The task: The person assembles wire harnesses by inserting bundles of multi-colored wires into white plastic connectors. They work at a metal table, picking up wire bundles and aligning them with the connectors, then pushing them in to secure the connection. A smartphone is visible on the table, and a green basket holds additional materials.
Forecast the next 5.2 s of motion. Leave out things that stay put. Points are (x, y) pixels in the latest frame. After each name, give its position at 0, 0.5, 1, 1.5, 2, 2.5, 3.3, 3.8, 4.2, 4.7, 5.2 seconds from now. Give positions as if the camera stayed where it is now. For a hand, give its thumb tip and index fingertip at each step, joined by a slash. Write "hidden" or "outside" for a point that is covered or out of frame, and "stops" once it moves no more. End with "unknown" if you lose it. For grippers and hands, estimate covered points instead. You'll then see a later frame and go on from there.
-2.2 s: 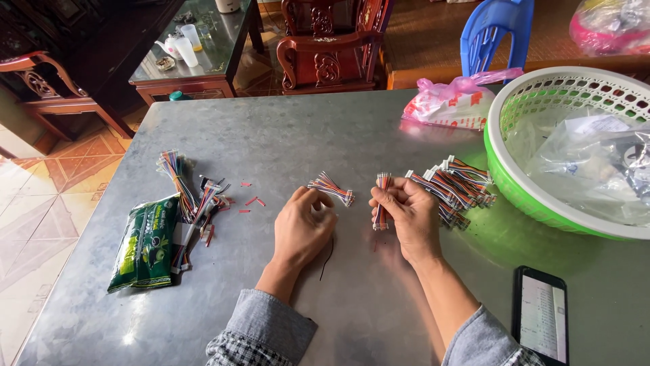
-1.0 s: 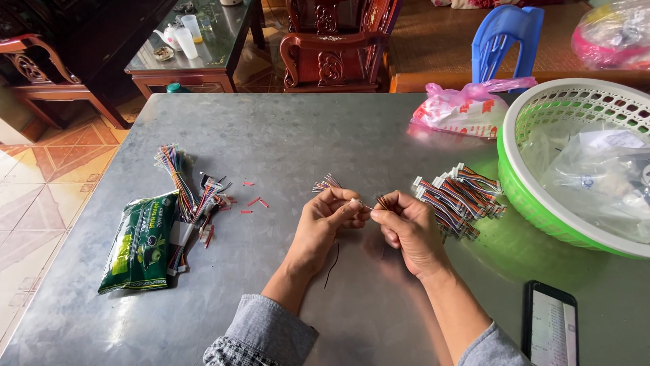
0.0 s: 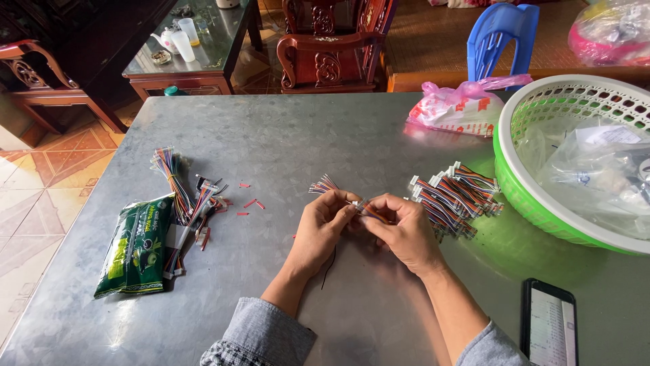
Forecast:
right hand: (364, 222)/(365, 217) (364, 214)/(367, 214) (370, 216)/(373, 215) (369, 219)/(374, 217) (359, 223)/(364, 218) (368, 218)/(374, 216) (366, 220)/(368, 217) (368, 215)/(374, 213) (369, 219)/(375, 217) (367, 218)/(372, 217) (369, 216)/(378, 214)

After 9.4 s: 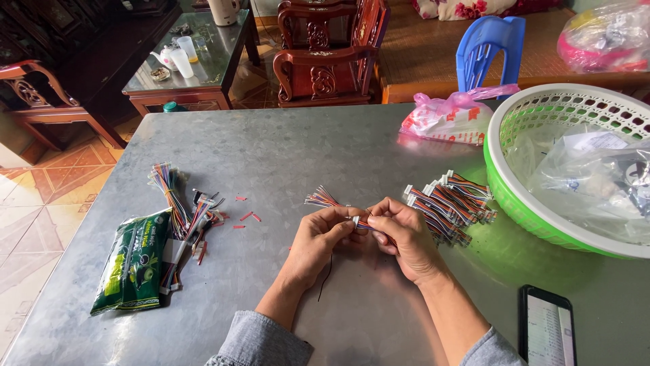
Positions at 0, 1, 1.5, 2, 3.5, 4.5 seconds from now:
multi-colored wire bundle: hidden hidden hidden hidden (325, 205) (368, 197)
left hand: (354, 222)/(362, 213) (356, 220)/(367, 213) (356, 219)/(363, 215) (355, 219)/(363, 215) (294, 199)/(300, 191) (354, 216)/(356, 219)
right hand: (367, 221)/(370, 222) (364, 227)/(373, 227) (362, 230)/(371, 229) (368, 222)/(374, 223) (357, 211)/(355, 201) (356, 209)/(356, 219)

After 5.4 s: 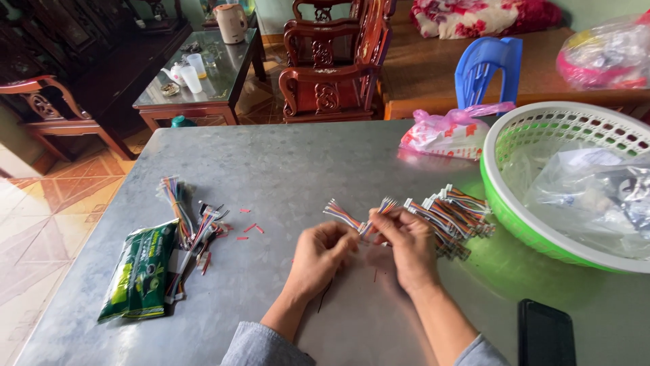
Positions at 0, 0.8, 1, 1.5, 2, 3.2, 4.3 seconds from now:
multi-colored wire bundle: (380, 217) (374, 228) (377, 222) (374, 222) (372, 222) (365, 226) (374, 224)
left hand: (355, 239)/(359, 241) (327, 233)/(324, 233) (331, 226)/(327, 223) (349, 223)/(346, 222) (351, 222)/(353, 215) (348, 227)/(355, 220) (354, 235)/(361, 219)
right hand: (372, 214)/(372, 219) (361, 225)/(366, 224) (366, 227)/(370, 225) (361, 232)/(363, 230) (358, 230)/(359, 229) (354, 236)/(356, 237) (360, 236)/(365, 235)

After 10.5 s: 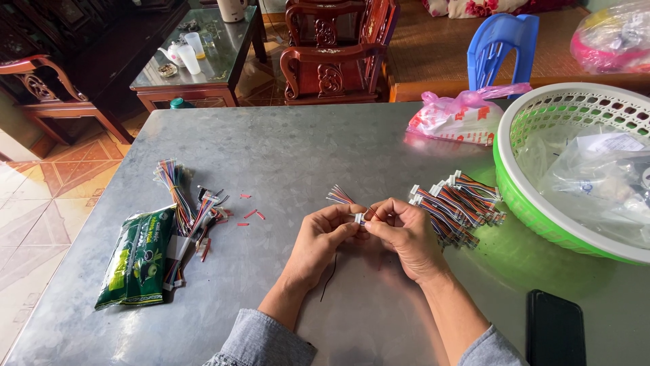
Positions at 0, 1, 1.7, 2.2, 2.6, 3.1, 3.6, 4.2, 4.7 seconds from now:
multi-colored wire bundle: (371, 217) (370, 218) (370, 219) (370, 220) (369, 219) (366, 219) (406, 228) (391, 245) (391, 245)
multi-colored wire bundle: (340, 196) (340, 196) (340, 196) (340, 196) (340, 196) (340, 196) (340, 196) (323, 201) (302, 193)
white plastic connector: (359, 218) (359, 218) (360, 218) (360, 219) (359, 218) (356, 220) (385, 217) (359, 240) (359, 240)
left hand: (359, 225)/(366, 210) (359, 223)/(366, 212) (356, 221)/(364, 210) (357, 224)/(365, 211) (358, 222)/(365, 210) (356, 223)/(365, 210) (283, 189)/(301, 182) (346, 236)/(360, 218) (326, 226)/(330, 218)
right hand: (365, 225)/(373, 226) (366, 223)/(376, 225) (365, 227)/(373, 226) (368, 224)/(376, 228) (369, 226)/(376, 228) (366, 227)/(372, 227) (404, 206)/(412, 207) (415, 214)/(439, 181) (404, 210)/(446, 171)

